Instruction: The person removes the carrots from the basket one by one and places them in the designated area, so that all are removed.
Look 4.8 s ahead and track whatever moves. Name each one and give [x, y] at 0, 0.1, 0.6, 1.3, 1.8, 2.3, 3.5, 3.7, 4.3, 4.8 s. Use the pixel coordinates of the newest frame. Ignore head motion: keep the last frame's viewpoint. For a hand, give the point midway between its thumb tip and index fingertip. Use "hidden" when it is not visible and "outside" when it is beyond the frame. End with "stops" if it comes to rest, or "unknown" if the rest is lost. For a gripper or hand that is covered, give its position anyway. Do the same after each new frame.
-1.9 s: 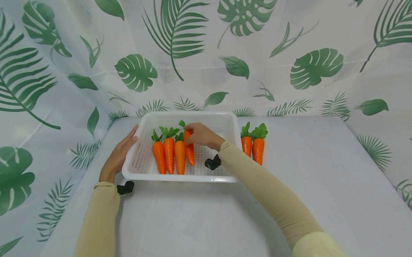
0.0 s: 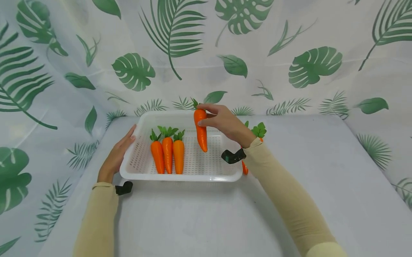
orange toy carrot with small leaves: [202, 130] [206, 130] [227, 133] [253, 140] [265, 146] [275, 151] [271, 158] [269, 158] [266, 159] [265, 159]
right hand: [205, 116] [209, 116] [230, 117] [256, 123] [268, 130] [278, 135] [275, 142] [273, 142] [269, 142] [268, 142]

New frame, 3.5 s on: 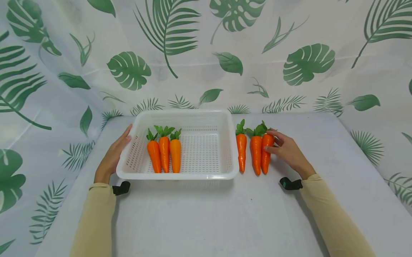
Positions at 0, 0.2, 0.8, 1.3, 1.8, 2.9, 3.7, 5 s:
right hand: [271, 139] [269, 139] [265, 140] [264, 139] [269, 134] [273, 117] [252, 102] [197, 98]

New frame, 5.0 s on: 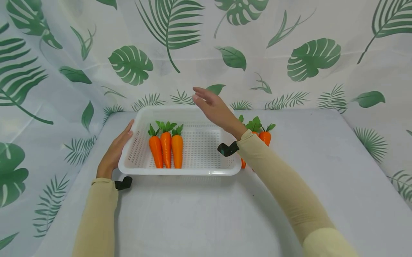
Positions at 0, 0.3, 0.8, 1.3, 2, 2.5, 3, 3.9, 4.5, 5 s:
light orange toy carrot: [178, 151] [178, 151] [178, 151] [178, 151] [178, 151] [178, 151] [180, 152] [182, 153] [188, 152] [189, 152]
right hand: [200, 94] [191, 99] [182, 108] [180, 117] [183, 125] [181, 131] [181, 137] [183, 143] [186, 142] [189, 140]

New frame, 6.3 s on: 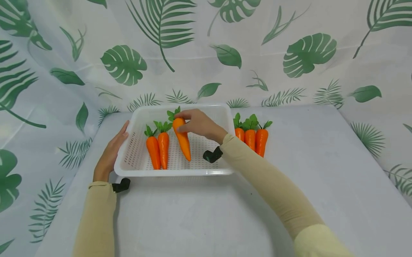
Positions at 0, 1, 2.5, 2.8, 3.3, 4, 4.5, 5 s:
light orange toy carrot: [183, 138] [214, 131] [266, 143] [274, 144] [276, 149] [271, 150] [270, 150] [270, 143]
right hand: [183, 124] [216, 114] [272, 123] [280, 125] [283, 130] [279, 131] [279, 131] [288, 122]

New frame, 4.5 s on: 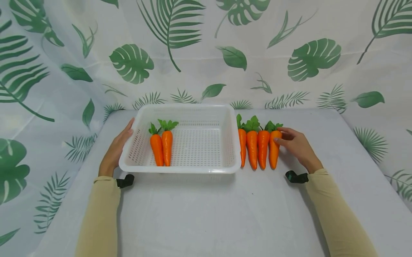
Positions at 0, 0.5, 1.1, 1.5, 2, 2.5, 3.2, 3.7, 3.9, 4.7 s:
right hand: [282, 133] [291, 124] [276, 107] [248, 94] [222, 90] [201, 94] [179, 104] [173, 118] [173, 122] [172, 132]

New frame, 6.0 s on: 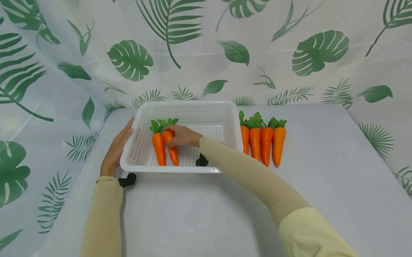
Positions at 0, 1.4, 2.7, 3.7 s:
orange toy carrot with broad leaves: [172, 147] [179, 142] [183, 134] [198, 121]
right hand: [172, 138] [180, 132] [185, 123] [201, 108]

